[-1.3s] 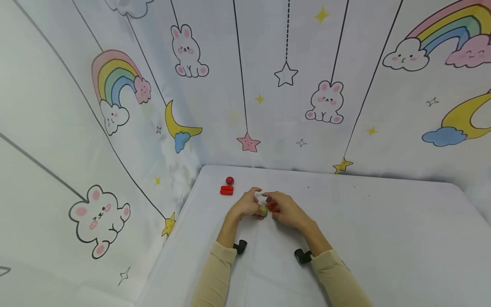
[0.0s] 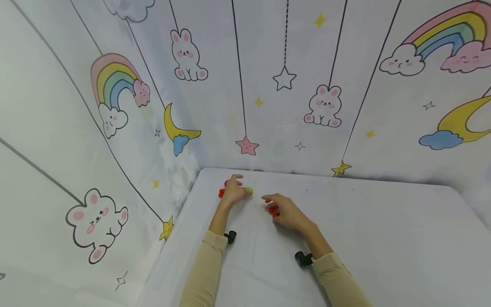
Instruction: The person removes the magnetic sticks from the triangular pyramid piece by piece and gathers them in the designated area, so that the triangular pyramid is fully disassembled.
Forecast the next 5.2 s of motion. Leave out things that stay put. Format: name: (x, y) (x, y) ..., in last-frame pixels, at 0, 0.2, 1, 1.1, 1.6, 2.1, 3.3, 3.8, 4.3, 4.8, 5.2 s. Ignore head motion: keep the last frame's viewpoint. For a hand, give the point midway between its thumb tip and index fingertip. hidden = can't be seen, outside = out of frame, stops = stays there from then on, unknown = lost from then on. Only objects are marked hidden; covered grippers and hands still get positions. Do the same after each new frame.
red magnetic stick: (309, 233) (309, 233) (309, 233) (309, 233) (309, 233) (309, 233) (309, 233) (309, 233) (309, 233) (291, 236) (291, 234)
left hand: (248, 184) (247, 183) (245, 177) (245, 177) (245, 178) (244, 179) (242, 178) (248, 182) (256, 187) (260, 189) (265, 190)
right hand: (269, 209) (269, 209) (269, 209) (269, 209) (269, 209) (269, 209) (279, 203) (287, 204) (290, 212) stops

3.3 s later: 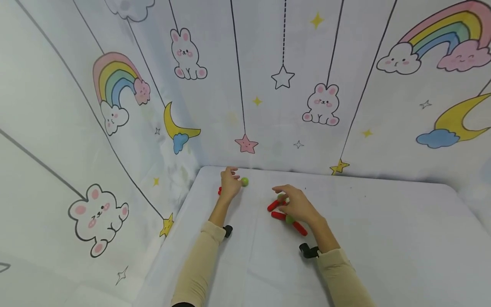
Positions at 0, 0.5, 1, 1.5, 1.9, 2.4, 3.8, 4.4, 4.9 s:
red magnetic stick: (278, 216) (278, 216) (278, 216) (278, 215) (277, 216) (276, 215) (273, 210) (263, 204) (254, 199)
red magnetic stick: (300, 228) (300, 228) (300, 228) (288, 231) (289, 230) (287, 229) (283, 227) stops
left hand: (241, 176) (247, 179) (254, 184) (259, 186) (264, 188) (276, 202) (273, 203) (262, 197) (253, 192)
right hand: (277, 201) (285, 201) (288, 209) stops

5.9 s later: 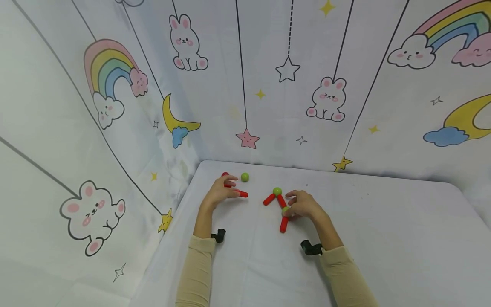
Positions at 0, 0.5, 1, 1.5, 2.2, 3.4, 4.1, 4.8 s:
red magnetic stick: (242, 194) (237, 193) (232, 193) (227, 192) (224, 194) stops
left hand: (239, 187) (233, 186) (228, 186) (223, 186) (218, 187) (218, 186) (224, 178) (236, 184)

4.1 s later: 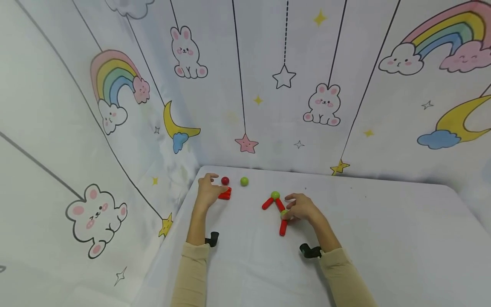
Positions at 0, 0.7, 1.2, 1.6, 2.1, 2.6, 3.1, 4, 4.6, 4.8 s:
red magnetic stick: (283, 228) (282, 227) (276, 222) (275, 221) (274, 220) (275, 220) (274, 218) (274, 216) (266, 211) (263, 209)
left hand: (223, 182) (235, 188) (242, 190) (252, 194) (266, 205) (269, 208) (272, 210) (273, 210) (264, 204) (260, 202)

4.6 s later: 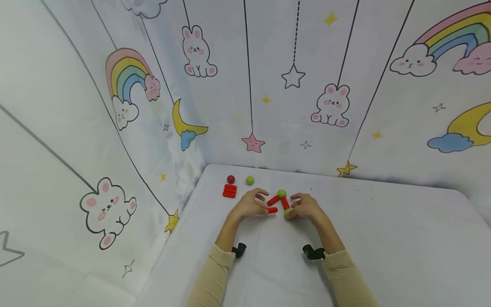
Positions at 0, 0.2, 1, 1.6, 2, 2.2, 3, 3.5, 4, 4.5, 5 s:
red magnetic stick: (272, 211) (268, 208) (255, 202) (245, 199) (237, 200) (233, 199) (228, 199) stops
left hand: (270, 203) (266, 201) (252, 196) (240, 192) (232, 192) (229, 191) (223, 192) (223, 192) (224, 191) (224, 189) (226, 186)

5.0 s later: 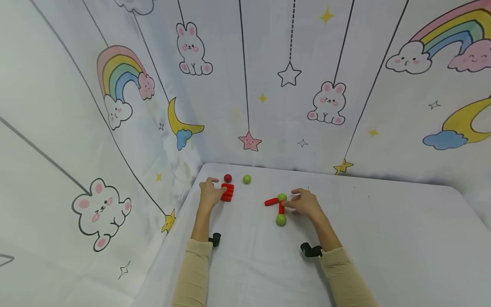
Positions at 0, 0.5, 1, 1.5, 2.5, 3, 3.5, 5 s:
red magnetic stick: (272, 202) (272, 202) (271, 203) (271, 205) (272, 208) (273, 207) (272, 207) (252, 199)
green magnetic ball: (281, 220) (281, 220) (277, 223) (273, 226) (281, 229) stops
left hand: (223, 185) (242, 187) (263, 198) (266, 201) (270, 201) (270, 201) (271, 201) (249, 191)

